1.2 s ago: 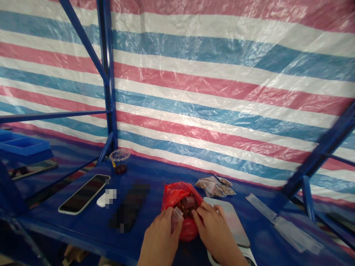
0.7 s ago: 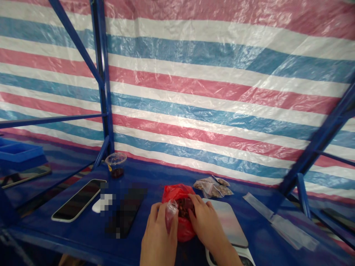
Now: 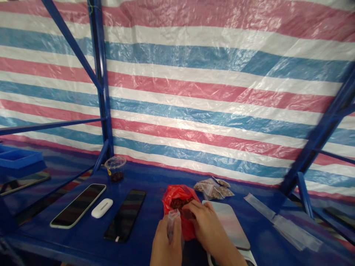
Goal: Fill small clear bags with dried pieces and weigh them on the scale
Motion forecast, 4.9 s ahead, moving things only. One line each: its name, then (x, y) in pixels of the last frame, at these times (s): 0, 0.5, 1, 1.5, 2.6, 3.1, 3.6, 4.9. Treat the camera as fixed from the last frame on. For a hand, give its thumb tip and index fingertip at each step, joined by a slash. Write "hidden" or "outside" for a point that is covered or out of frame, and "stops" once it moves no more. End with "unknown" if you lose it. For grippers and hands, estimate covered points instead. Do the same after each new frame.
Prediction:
small clear zip bag: (174, 223) (173, 223) (177, 226) (173, 226) (166, 212) (178, 217) (181, 218) (175, 217)
left hand: (178, 216)/(177, 214) (178, 214)/(176, 212) (182, 212)/(182, 215) (178, 209)/(180, 214) (168, 212)/(165, 199) (172, 226)/(178, 205) (180, 223)/(182, 207) (180, 220)/(179, 213)
right hand: (197, 218)/(182, 215) (202, 219)/(187, 212) (198, 221)/(183, 215) (195, 224)/(180, 218) (191, 214)/(184, 207) (190, 215)/(182, 204) (194, 216)/(179, 212) (194, 217)/(185, 208)

